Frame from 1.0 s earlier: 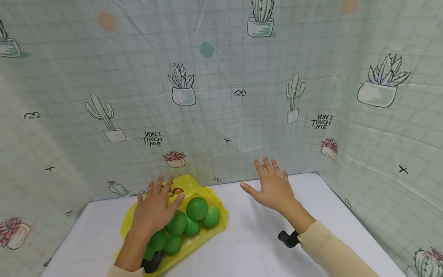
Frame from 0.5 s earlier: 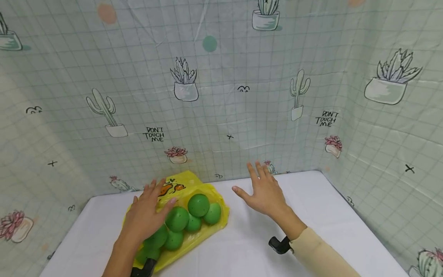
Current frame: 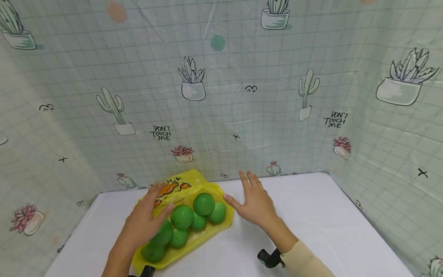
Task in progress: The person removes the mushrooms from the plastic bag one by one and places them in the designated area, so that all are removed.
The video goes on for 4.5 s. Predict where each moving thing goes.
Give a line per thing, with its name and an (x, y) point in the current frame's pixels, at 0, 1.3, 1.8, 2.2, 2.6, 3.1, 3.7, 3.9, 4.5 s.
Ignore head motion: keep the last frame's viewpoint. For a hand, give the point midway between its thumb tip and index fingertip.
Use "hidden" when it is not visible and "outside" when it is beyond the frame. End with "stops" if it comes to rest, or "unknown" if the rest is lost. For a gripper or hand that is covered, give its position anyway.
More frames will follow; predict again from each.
yellow plastic bag: (183, 204) (183, 204) (175, 201) (173, 200) stops
left hand: (172, 191) (169, 210) (167, 209) (163, 206) (159, 205) (158, 202) stops
right hand: (234, 182) (210, 199) stops

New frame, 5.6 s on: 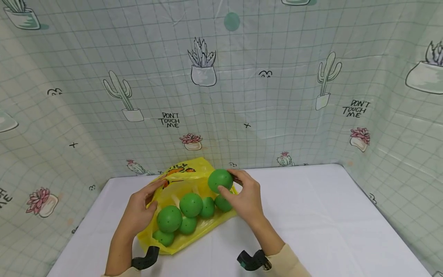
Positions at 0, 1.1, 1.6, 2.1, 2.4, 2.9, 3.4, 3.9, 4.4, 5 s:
green toy mushroom: (220, 181) (247, 166) (251, 171) (251, 176) (252, 177) (254, 180) (256, 188) stops
right hand: (224, 177) (252, 165) (256, 168) (255, 174) (256, 176) (259, 178) (261, 187) (260, 187) (259, 186) (257, 183)

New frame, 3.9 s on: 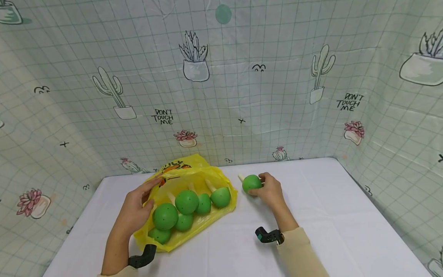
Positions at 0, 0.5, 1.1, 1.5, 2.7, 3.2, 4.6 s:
right hand: (256, 182) (255, 182) (253, 179) (250, 174) (215, 183) (203, 190) (190, 198)

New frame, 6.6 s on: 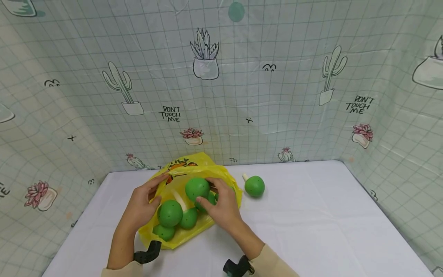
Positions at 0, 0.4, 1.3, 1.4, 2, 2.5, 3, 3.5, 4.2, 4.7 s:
green toy mushroom: (197, 189) (202, 183) (225, 168) (231, 165) (259, 155) (270, 159) (272, 166) (275, 172) (276, 181) (275, 182)
right hand: (203, 187) (208, 181) (231, 167) (238, 165) (265, 155) (275, 159) (277, 165) (281, 170) (279, 181) (279, 182)

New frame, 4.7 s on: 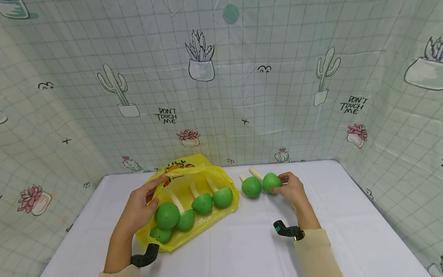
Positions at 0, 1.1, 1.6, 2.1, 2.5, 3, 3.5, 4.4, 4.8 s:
right hand: (276, 182) (276, 177) (272, 169) (258, 168) (246, 170) (233, 174) (211, 186) (175, 209) (170, 212)

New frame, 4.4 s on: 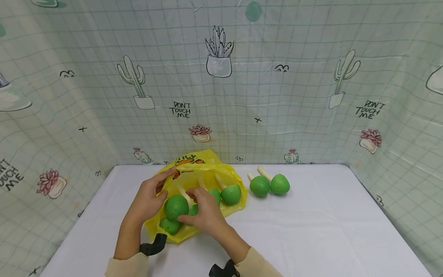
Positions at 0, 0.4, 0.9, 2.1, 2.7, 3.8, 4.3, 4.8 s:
green toy mushroom: (176, 207) (177, 208) (176, 208) (179, 201) (186, 194) (218, 180) (235, 175) (265, 161)
right hand: (185, 203) (180, 206) (178, 205) (182, 198) (190, 192) (223, 179) (240, 173) (270, 161)

